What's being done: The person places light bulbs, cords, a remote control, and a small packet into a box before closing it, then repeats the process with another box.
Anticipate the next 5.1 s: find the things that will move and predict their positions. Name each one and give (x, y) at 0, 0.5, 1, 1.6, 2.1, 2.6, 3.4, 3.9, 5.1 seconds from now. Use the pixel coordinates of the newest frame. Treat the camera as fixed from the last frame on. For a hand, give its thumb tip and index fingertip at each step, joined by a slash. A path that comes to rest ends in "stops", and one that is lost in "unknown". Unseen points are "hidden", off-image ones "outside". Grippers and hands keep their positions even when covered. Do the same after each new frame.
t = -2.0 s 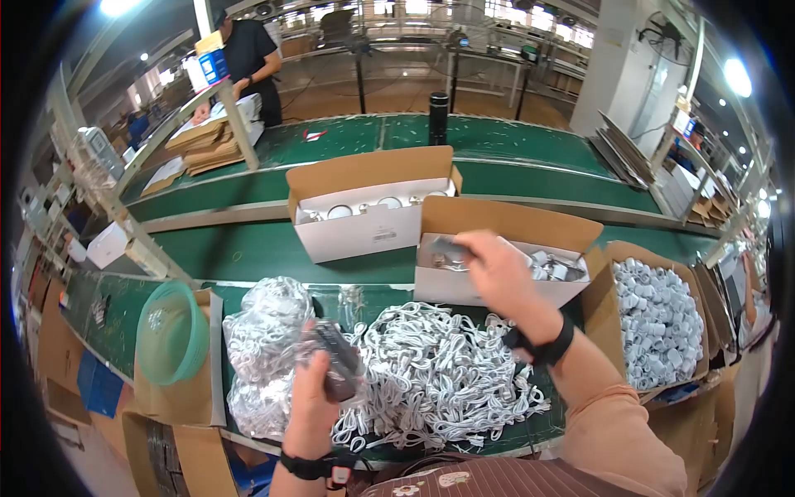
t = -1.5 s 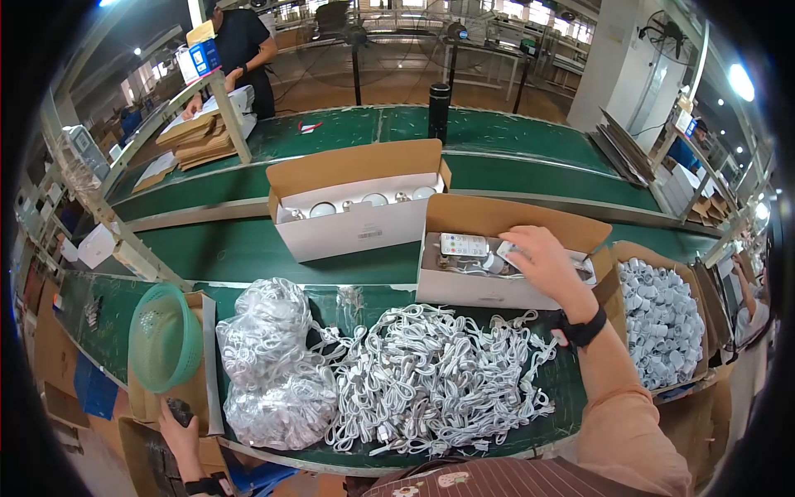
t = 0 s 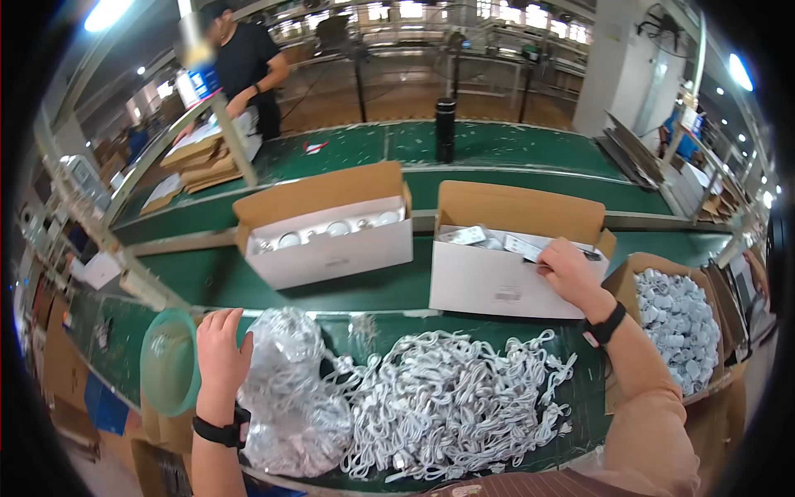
white cardboard box of bulbs: (518, 252) (513, 220) (501, 224) (362, 249) stops
white cardboard box of bulbs: (325, 227) (320, 219) (331, 253) (460, 274) (535, 280) (529, 285) stops
bunch of white cords: hidden hidden hidden (538, 354) (553, 359) (541, 386) (571, 405) (557, 399) (577, 418)
left hand: (246, 336)/(238, 313) (309, 262)/(300, 236) (322, 285)/(315, 280) (452, 313)/(447, 306) (539, 322)/(542, 309) (555, 420)/(536, 396) outside unknown
right hand: (543, 271)/(544, 264) (525, 251)/(520, 246) (517, 253)/(509, 239) (541, 381)/(543, 340) (557, 379)/(561, 336) (558, 399)/(571, 351) (582, 408)/(580, 391) (563, 408)/(563, 393) (587, 425)/(587, 409)

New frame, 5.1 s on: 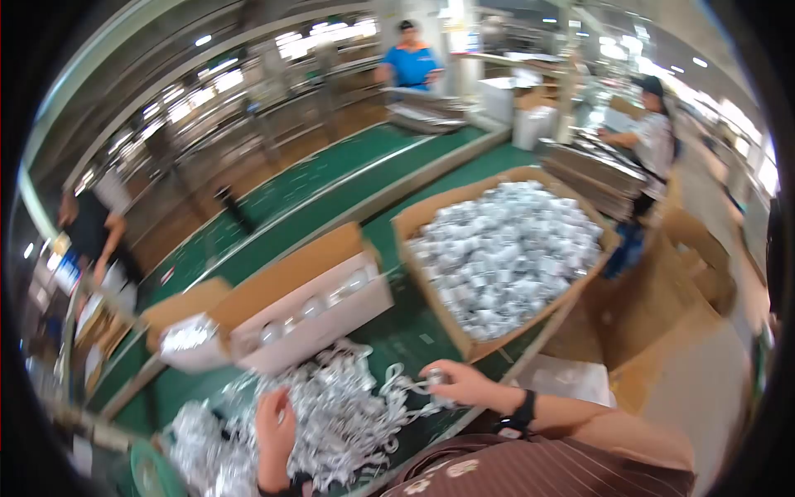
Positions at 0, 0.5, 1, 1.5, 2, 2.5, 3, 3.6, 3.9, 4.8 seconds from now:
bunch of white cords: (436, 383) (301, 322) (296, 317) (277, 332) stops
handful of white lamp sockets: hidden hidden hidden hidden (499, 291) (514, 248) (305, 275) (311, 305) stops
left hand: (286, 406)/(285, 390) (284, 352)/(281, 343) (264, 358)/(254, 340) (272, 353)/(272, 340) (277, 361)/(276, 343) (268, 462)/(256, 448) outside stops
right hand: (427, 390)/(422, 375) (305, 334)/(280, 313) (297, 299)/(275, 296) (462, 300)/(449, 264) (506, 311)/(487, 279) (504, 264)/(500, 235) (306, 298)/(291, 275) (344, 266)/(326, 258) (459, 277)/(446, 256) (450, 240)/(455, 239)

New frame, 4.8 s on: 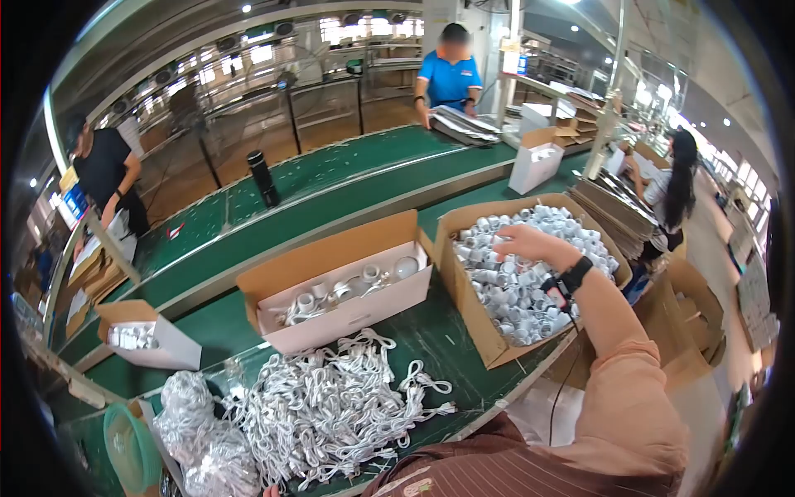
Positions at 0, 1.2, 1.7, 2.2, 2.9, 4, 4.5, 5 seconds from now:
left hand: (292, 496)/(275, 488) outside/(275, 489) outside/(274, 490) outside/(160, 494) outside/(177, 493) unknown
right hand: (496, 247)/(497, 248) (388, 257)/(381, 255) (403, 340)/(400, 327) (405, 395)/(402, 378) (414, 391)/(408, 376) unknown

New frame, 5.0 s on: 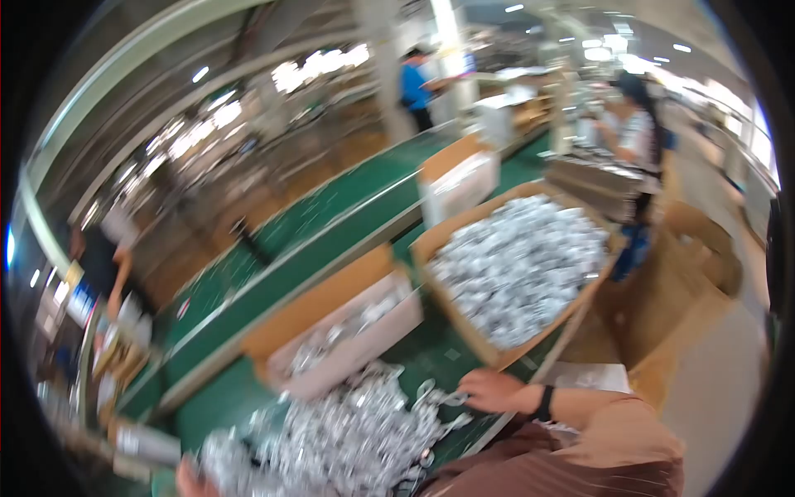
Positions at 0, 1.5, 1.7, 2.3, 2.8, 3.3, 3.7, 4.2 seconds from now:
white remote control: hidden (359, 308) (359, 308) (359, 308) (379, 289) (369, 293) stops
white remote control: hidden (293, 344) (311, 339) (336, 331) (333, 334) (331, 336) (329, 338) (321, 327)

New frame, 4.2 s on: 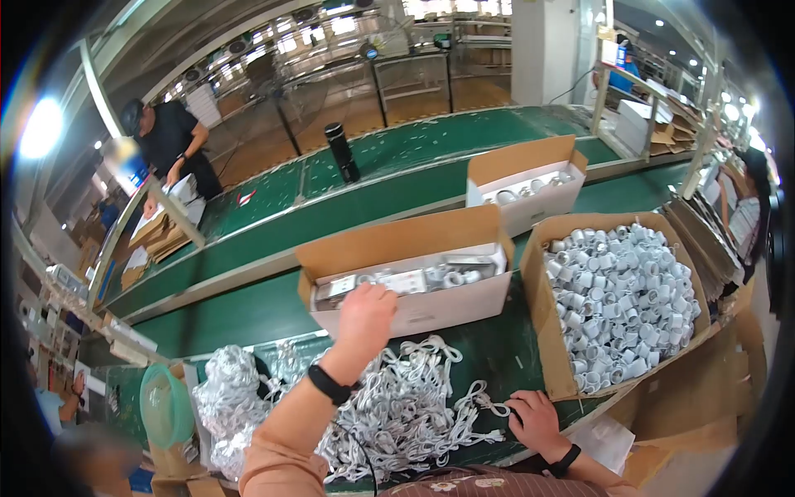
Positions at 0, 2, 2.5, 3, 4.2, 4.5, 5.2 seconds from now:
white cardboard box of bulbs: (407, 275) (188, 329) stops
white cardboard box of bulbs: (525, 184) (525, 184) (525, 184) (525, 184) (525, 184) (407, 228) (399, 272)

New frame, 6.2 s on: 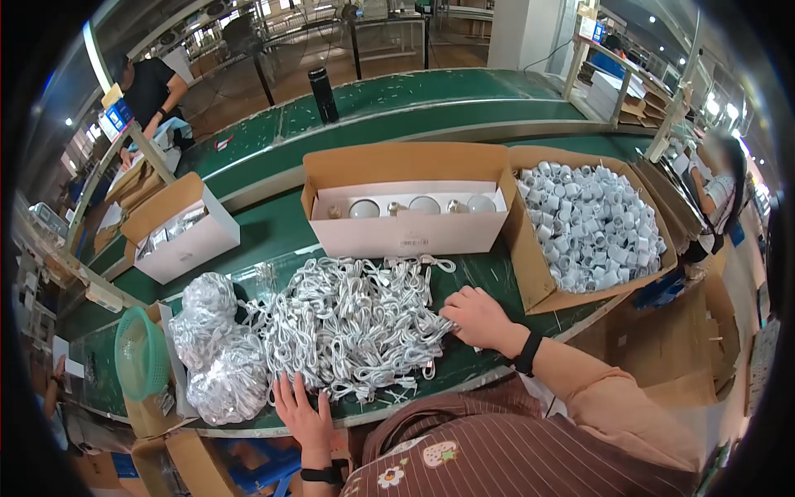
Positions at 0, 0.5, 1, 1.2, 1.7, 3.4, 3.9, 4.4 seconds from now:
bunch of white cords: (442, 323) (455, 281) (435, 270) (397, 217) (374, 207) (361, 219) stops
right hand: (454, 330)/(443, 312) (455, 291)/(451, 287) (430, 282)/(427, 275) (394, 230)/(404, 223) (387, 210)/(391, 199) unknown

